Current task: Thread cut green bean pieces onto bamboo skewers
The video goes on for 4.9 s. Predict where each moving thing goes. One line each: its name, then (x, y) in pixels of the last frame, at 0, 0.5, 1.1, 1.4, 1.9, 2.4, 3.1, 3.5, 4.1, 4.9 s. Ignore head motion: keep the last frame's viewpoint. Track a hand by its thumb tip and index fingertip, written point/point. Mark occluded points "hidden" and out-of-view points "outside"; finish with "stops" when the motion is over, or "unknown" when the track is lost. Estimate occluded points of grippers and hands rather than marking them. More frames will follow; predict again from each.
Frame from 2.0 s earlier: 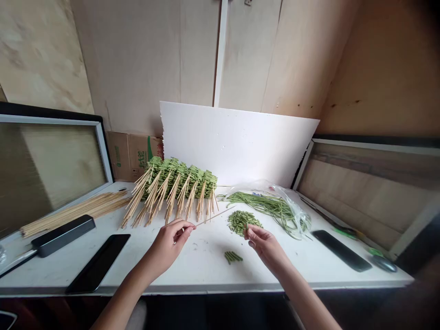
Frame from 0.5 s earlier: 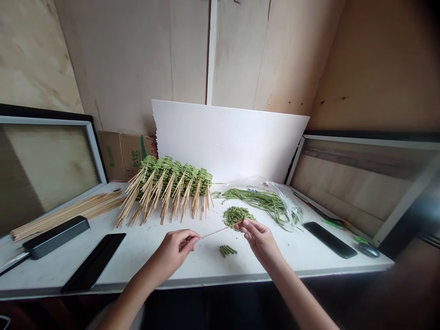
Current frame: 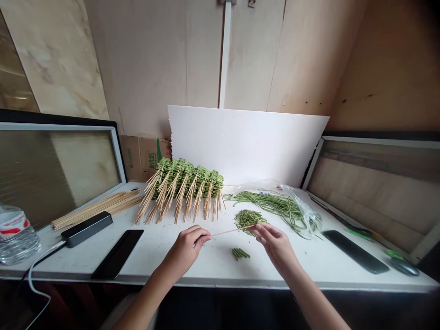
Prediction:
bamboo skewer: (228, 231) (225, 233) (226, 233) (226, 234) (229, 241) (223, 232) (223, 232) (227, 234) (226, 237) (231, 238)
cut green bean piece: (252, 228) (247, 231) (248, 230) (247, 231) (240, 238) (230, 228) (229, 227) (233, 231) (233, 233) (237, 234)
cut green bean piece: (245, 254) (245, 254) (245, 254) (245, 254) (245, 254) (245, 254) (254, 231) (252, 227) (250, 229) (256, 228)
left hand: (208, 235)/(211, 241) (196, 238)/(207, 241) (198, 236)/(208, 241) (195, 242)/(208, 244) (204, 244)/(213, 250) (206, 239)/(211, 247) (206, 238)/(210, 244) (207, 241)/(212, 246) (206, 243)/(212, 248) (215, 246)/(217, 253)
right hand: (258, 225)/(254, 224) (253, 229)/(251, 228) (255, 229)/(253, 226) (253, 231)/(251, 228) (242, 239)/(238, 240) (241, 244)/(239, 240) (251, 233)/(250, 235) (260, 224)/(254, 224) (259, 224)/(253, 228) (262, 225)/(257, 225)

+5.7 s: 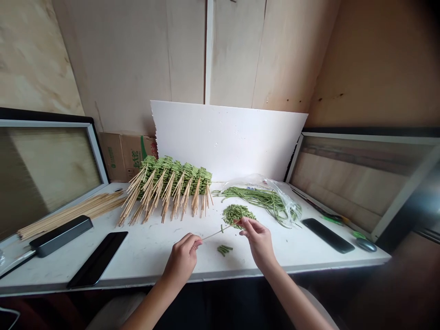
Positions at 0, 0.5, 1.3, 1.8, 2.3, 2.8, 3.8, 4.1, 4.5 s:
cut green bean piece: (239, 223) (236, 222) (235, 221) (232, 224) (239, 221) (227, 230) (240, 220) stops
left hand: (195, 240)/(201, 246) (190, 248)/(200, 249) (190, 246)/(200, 247) (193, 246)/(201, 250) (202, 240)/(204, 245) (198, 242)/(205, 248) (195, 237)/(199, 241) (194, 237)/(199, 242) (191, 239)/(199, 241)
right hand: (243, 218)/(238, 219) (240, 220)/(237, 220) (239, 221)/(236, 220) (235, 225)/(232, 223) (241, 219)/(238, 219) (230, 228)/(228, 230) (246, 216)/(241, 216) (245, 216)/(241, 215) (243, 218)/(240, 216)

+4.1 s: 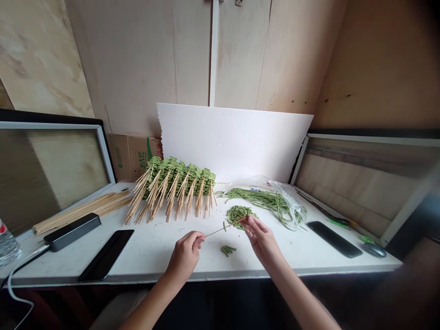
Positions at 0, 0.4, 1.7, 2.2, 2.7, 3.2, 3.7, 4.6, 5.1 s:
bamboo skewer: (219, 231) (218, 232) (220, 232) (220, 234) (218, 235) (210, 225) (215, 228) (218, 231) (218, 231)
cut green bean piece: (225, 227) (224, 228) (227, 228) (228, 229) (224, 233) (217, 221) (220, 225) (224, 229) (224, 229)
cut green bean piece: (243, 221) (242, 220) (232, 225) (231, 229) (228, 232) (219, 219) (222, 221) (226, 225) (226, 226)
cut green bean piece: (232, 248) (232, 248) (232, 248) (232, 248) (232, 248) (231, 247) (244, 223) stops
right hand: (249, 218)/(245, 216) (247, 219)/(244, 217) (239, 224)/(236, 224) (233, 230)/(229, 229) (229, 232)/(226, 234) (231, 248)/(234, 248) (246, 221)/(242, 219) (247, 220)/(247, 216) (246, 219)/(244, 216)

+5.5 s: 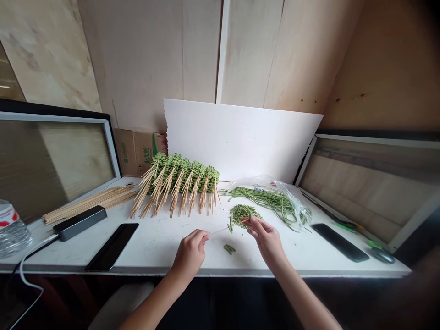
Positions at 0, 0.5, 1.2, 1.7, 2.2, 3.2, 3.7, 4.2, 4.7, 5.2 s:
bamboo skewer: (222, 230) (221, 231) (221, 231) (222, 235) (214, 221) (223, 230) (222, 231) (223, 233) (224, 233) (215, 222)
cut green bean piece: (229, 228) (228, 230) (227, 228) (229, 231) (219, 217) (227, 227) (227, 228) (228, 230) (230, 228) (221, 219)
cut green bean piece: (231, 225) (230, 226) (231, 232) (231, 230) (221, 216) (230, 228) (230, 228) (231, 230) (232, 229) (223, 218)
cut green bean piece: (245, 222) (242, 224) (241, 225) (234, 230) (223, 215) (233, 226) (232, 226) (233, 228) (233, 228) (224, 217)
cut green bean piece: (232, 247) (232, 247) (232, 247) (232, 247) (231, 247) (246, 222) (246, 222) (243, 222) (236, 229) (226, 216)
left hand: (201, 238)/(209, 241) (197, 242)/(207, 243) (195, 241)/(207, 242) (198, 242)/(208, 244) (194, 233)/(201, 235) (203, 237)/(208, 244) (202, 238)/(208, 244) (200, 242)/(209, 245) (202, 241)/(210, 245) (197, 232)/(203, 236)
right hand: (252, 218)/(247, 218) (250, 221)/(245, 221) (243, 226)/(240, 229) (234, 232)/(233, 235) (231, 246)/(231, 246) (254, 217)/(249, 217) (252, 220)/(248, 218) (249, 221)/(245, 221) (238, 229)/(235, 228) (228, 245)/(228, 247)

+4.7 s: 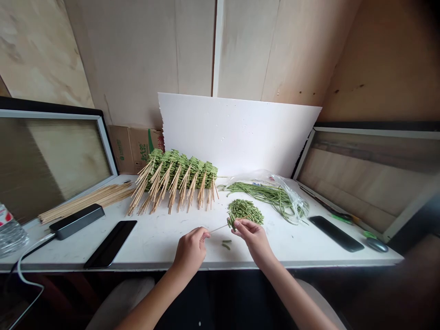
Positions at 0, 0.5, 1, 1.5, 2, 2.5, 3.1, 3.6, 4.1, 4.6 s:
bamboo skewer: (222, 227) (213, 217) (220, 224) (221, 224) (220, 226) (222, 228) (214, 217) (221, 225) stops
cut green bean piece: (228, 223) (219, 213) (225, 220) (225, 222) (226, 223) (228, 224) (219, 213) (225, 222) stops
cut green bean piece: (230, 223) (221, 213) (227, 219) (227, 222) (228, 223) (230, 224) (221, 213) (227, 221) stops
cut green bean piece: (232, 222) (222, 212) (229, 218) (230, 221) (230, 222) (231, 224) (222, 212) (230, 220) stops
cut green bean piece: (234, 223) (224, 211) (230, 217) (231, 219) (231, 220) (233, 224) (224, 211) (231, 219) stops
cut green bean piece: (227, 241) (228, 241) (243, 216) (244, 216) (239, 216) (235, 224) (225, 210) (233, 218) stops
cut green bean piece: (225, 246) (225, 246) (225, 246) (225, 246) (225, 246) (225, 246) (226, 246) (246, 217) stops
left hand: (201, 236)/(209, 239) (195, 227)/(202, 231) (199, 232)/(206, 235) (200, 233)/(207, 237) (198, 236)/(207, 238) (200, 237)/(209, 240) (196, 228)/(202, 231) (199, 235)/(207, 238) stops
right hand: (236, 223)/(233, 222) (227, 239)/(226, 240) (251, 212)/(246, 212) (250, 213)/(246, 212) (247, 214)/(242, 214) (236, 222)/(235, 224) (227, 244)/(226, 245) (251, 213)/(246, 214) stops

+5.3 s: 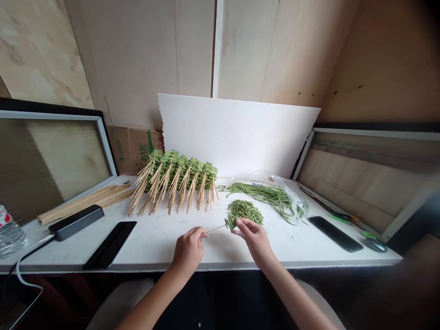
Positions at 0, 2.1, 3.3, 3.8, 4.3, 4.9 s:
bamboo skewer: (221, 226) hidden (202, 229) (197, 228) stops
cut green bean piece: (227, 224) hidden (206, 229) stops
cut green bean piece: (229, 224) hidden (207, 228) stops
cut green bean piece: (230, 223) hidden (209, 227) stops
cut green bean piece: (232, 223) hidden (211, 227) stops
cut green bean piece: (234, 223) hidden (212, 228) stops
cut green bean piece: (236, 223) hidden (214, 227) stops
whole long green bean: hidden hidden hidden (273, 146) (232, 153) (223, 207)

